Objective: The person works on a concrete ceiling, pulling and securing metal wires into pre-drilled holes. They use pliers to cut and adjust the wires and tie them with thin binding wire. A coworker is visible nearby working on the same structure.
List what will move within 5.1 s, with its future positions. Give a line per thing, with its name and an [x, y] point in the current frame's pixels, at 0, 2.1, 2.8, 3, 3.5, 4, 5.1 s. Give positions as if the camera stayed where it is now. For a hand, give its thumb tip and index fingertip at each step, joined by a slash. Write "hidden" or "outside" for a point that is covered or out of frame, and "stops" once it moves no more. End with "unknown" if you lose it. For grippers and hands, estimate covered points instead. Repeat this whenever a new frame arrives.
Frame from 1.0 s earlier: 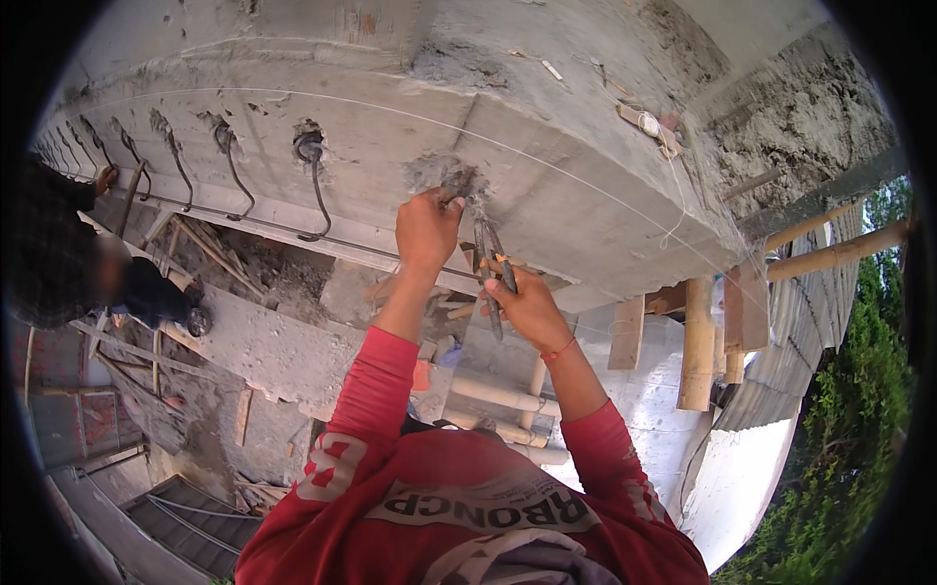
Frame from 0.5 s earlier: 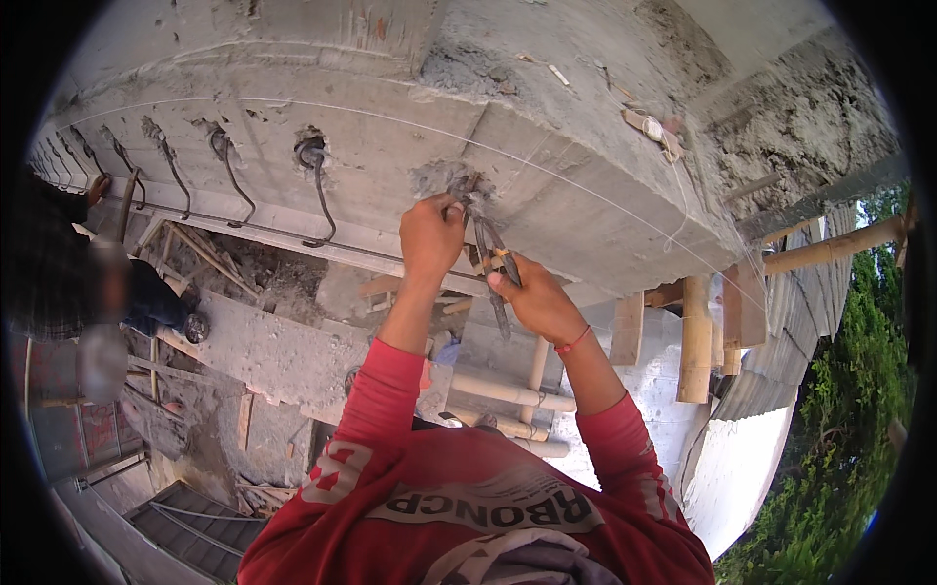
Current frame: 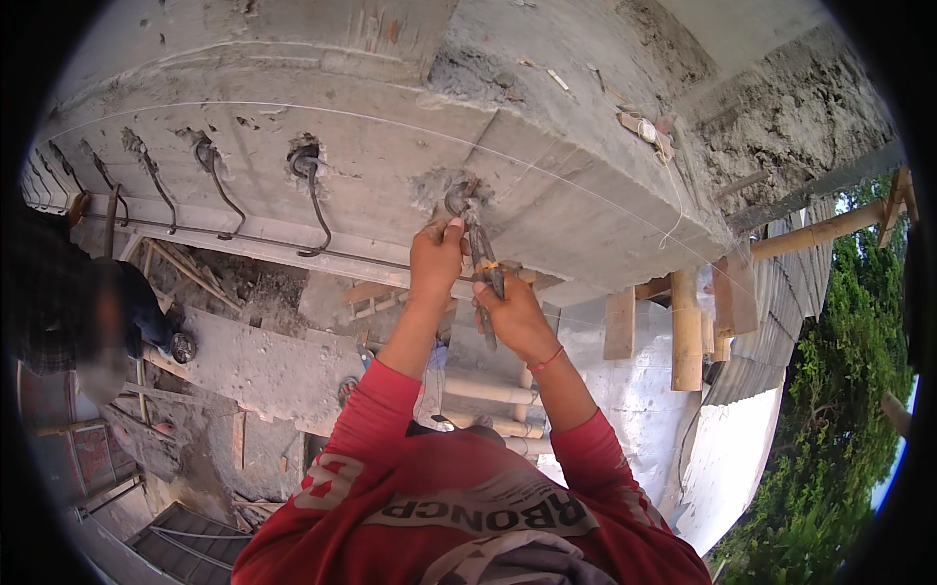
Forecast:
left hand: [460, 220]/[461, 226] [494, 260]/[498, 256] [498, 214]/[512, 228] [504, 218]/[506, 234] [504, 221]/[505, 240] [459, 240]/[488, 264] [432, 267]/[436, 281]
right hand: [475, 284]/[473, 284] [468, 289]/[476, 290] [480, 274]/[465, 285] [478, 304]/[486, 298] [473, 306]/[478, 311] [477, 305]/[482, 309] [467, 304]/[471, 305]

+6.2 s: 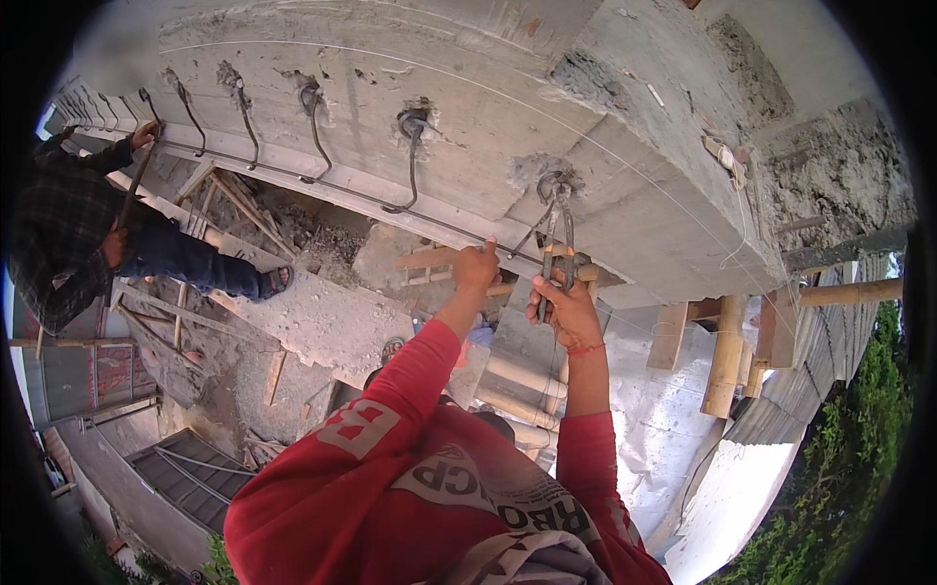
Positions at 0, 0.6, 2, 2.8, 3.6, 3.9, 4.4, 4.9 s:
metal pliers with yellow-banded handles: [558, 249] [562, 255] [562, 255] [575, 258] [550, 277] [547, 286] [587, 294] [554, 294]
left hand: [495, 238]/[495, 262] [586, 218]/[578, 237] [588, 211]/[580, 229] [573, 203]/[573, 218] [524, 263]/[533, 261] [514, 289]/[518, 308] [497, 285]/[496, 305] [455, 269]/[466, 280]
right hand: [534, 278]/[537, 279] [542, 291]/[562, 269] [549, 283]/[542, 280] [553, 281]/[580, 268] [544, 329]/[546, 308] [542, 323]/[543, 297] [578, 337]/[570, 309] [543, 317]/[540, 303]

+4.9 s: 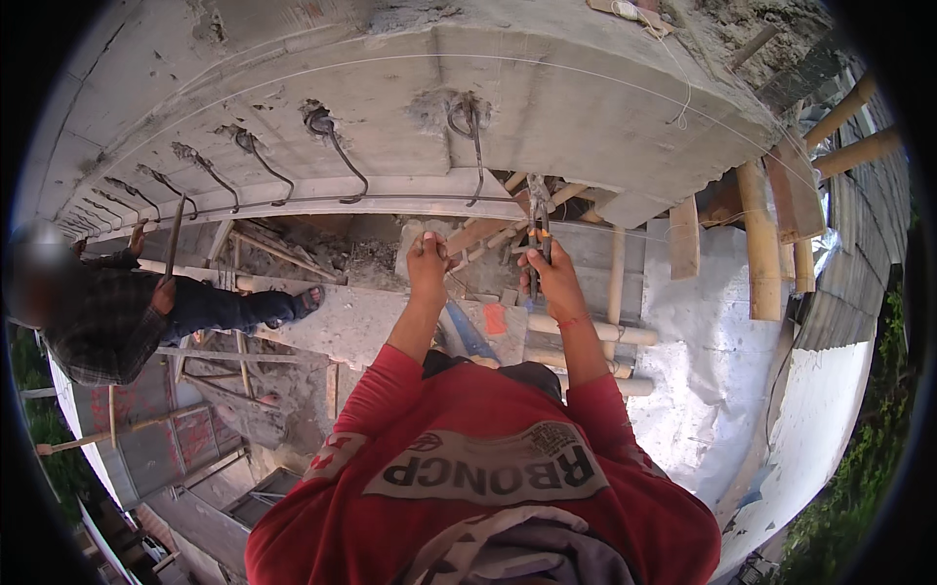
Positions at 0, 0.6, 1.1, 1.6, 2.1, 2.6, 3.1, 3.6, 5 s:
metal pliers with yellow-banded handles: [539, 227] [508, 230] [516, 229] [527, 218] [634, 40] outside [572, 5] stops
left hand: [429, 230]/[444, 238] [450, 192]/[448, 202] [458, 190]/[457, 204] [468, 189]/[464, 205] [453, 189]/[461, 203] [406, 231]/[428, 237] [421, 236]/[450, 244] [387, 229]/[413, 227] [369, 231]/[381, 224]
right hand: [529, 252]/[525, 240] [502, 251]/[516, 237] [510, 249]/[519, 236] [522, 244]/[528, 233] [642, 73]/[654, 67] [603, 5]/[630, 1] [595, 5]/outside [458, 286]/[459, 269] [460, 276]/[455, 276]

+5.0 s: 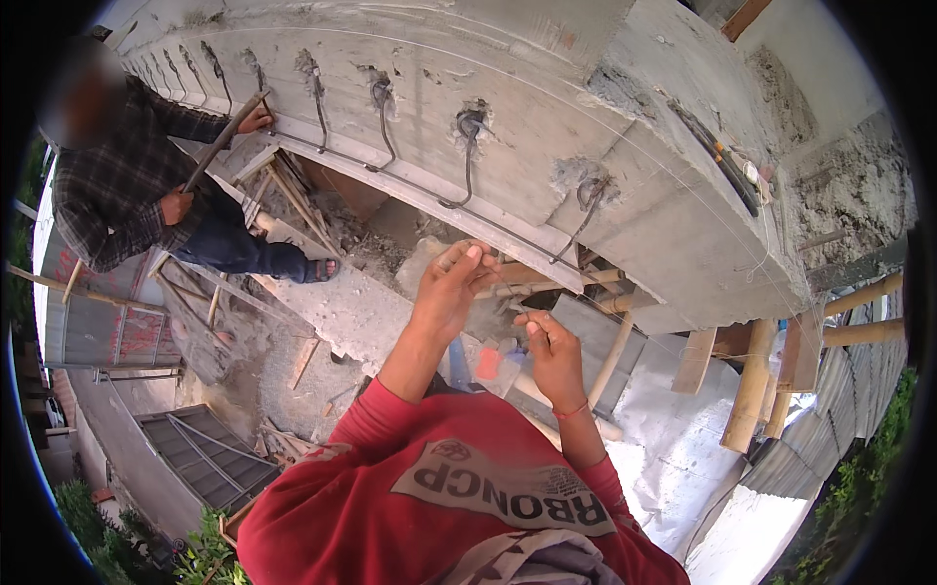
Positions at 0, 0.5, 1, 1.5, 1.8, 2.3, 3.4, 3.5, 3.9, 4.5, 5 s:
thin binding wire piece: [505, 303] [483, 276] [473, 259] [557, 291] [519, 270] [523, 277] [575, 287] [576, 288] [589, 291] [589, 286] [565, 280]
left hand: [472, 247]/[484, 245] [470, 236]/[478, 239] [455, 234]/[463, 243] [440, 218]/[453, 223] [476, 236]/[496, 248] [519, 265]/[515, 264] [559, 286]/[547, 288] [569, 281]/[553, 286] [577, 286]/[565, 279] [571, 297]/[565, 300] [546, 263]/[548, 256]
right hand: [530, 322]/[522, 320] [499, 286]/[494, 281] [496, 290]/[486, 269] [576, 331]/[571, 311] [542, 313]/[537, 280] [531, 289]/[531, 274] [585, 297]/[583, 290] [585, 295]/[590, 289] [605, 306]/[595, 318] [605, 287]/[599, 290] [588, 290]/[572, 305]

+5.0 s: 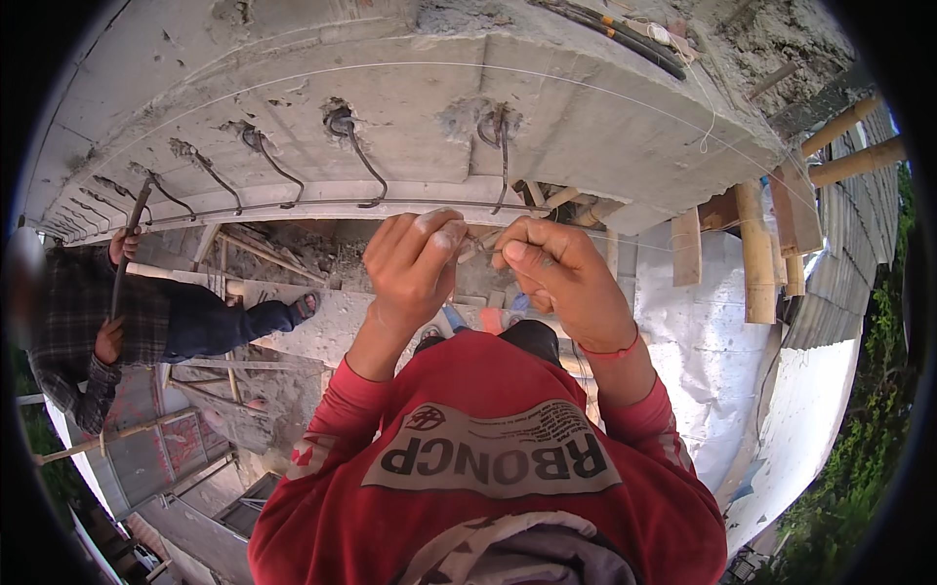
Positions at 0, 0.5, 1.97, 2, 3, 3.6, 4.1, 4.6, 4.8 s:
thin binding wire piece: [483, 243] [493, 290] [380, 158] [378, 153] [357, 119] [371, 116] [357, 102] [374, 120] [365, 113]
left hand: [460, 232]/[456, 226] [440, 274]/[442, 289] [364, 156]/[377, 162] [361, 152]/[377, 156] [358, 143]/[353, 133] [364, 140]/[354, 135] [358, 133]/[349, 134] stops
right hand: [510, 245]/[502, 266] [547, 278]/[546, 277] [414, 185]/[396, 165] [414, 177]/[395, 156] [375, 110]/[364, 102] [390, 122]/[378, 110] [377, 103]/[362, 91] [398, 119]/[373, 109] [386, 110]/[370, 103]

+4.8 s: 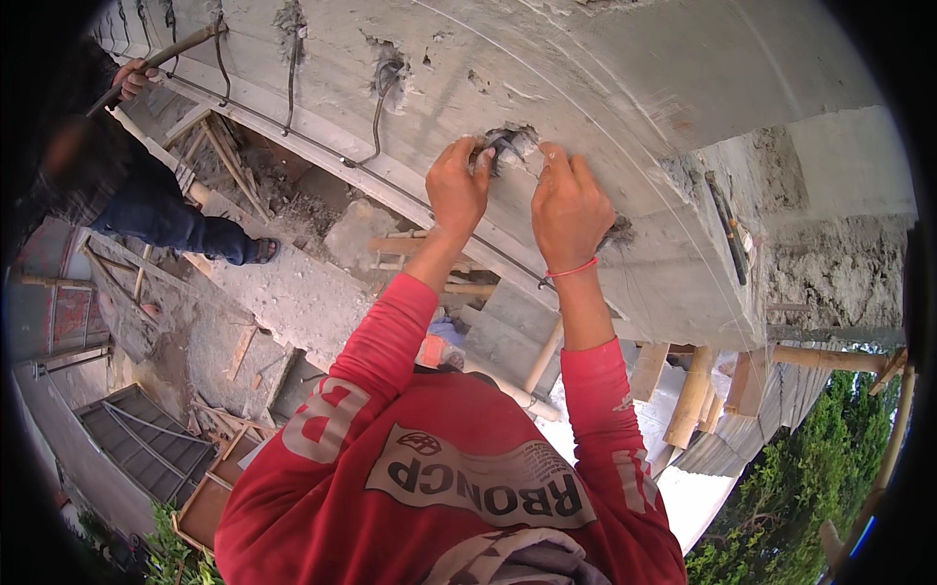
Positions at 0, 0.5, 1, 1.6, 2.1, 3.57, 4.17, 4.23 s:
thin binding wire piece: [521, 148] [517, 142] [520, 148] [507, 133] [504, 136] [508, 133] [523, 135] [526, 133]
left hand: [489, 153]/[479, 147] [488, 149]/[485, 133] [491, 153]/[489, 132] stops
right hand: [554, 168]/[546, 151] [539, 155]/[539, 137] [540, 159]/[541, 145] [537, 143]/[533, 137] [538, 153]/[529, 143] [538, 138]/[527, 130] [548, 144]/[548, 139] [552, 141]/[551, 136]

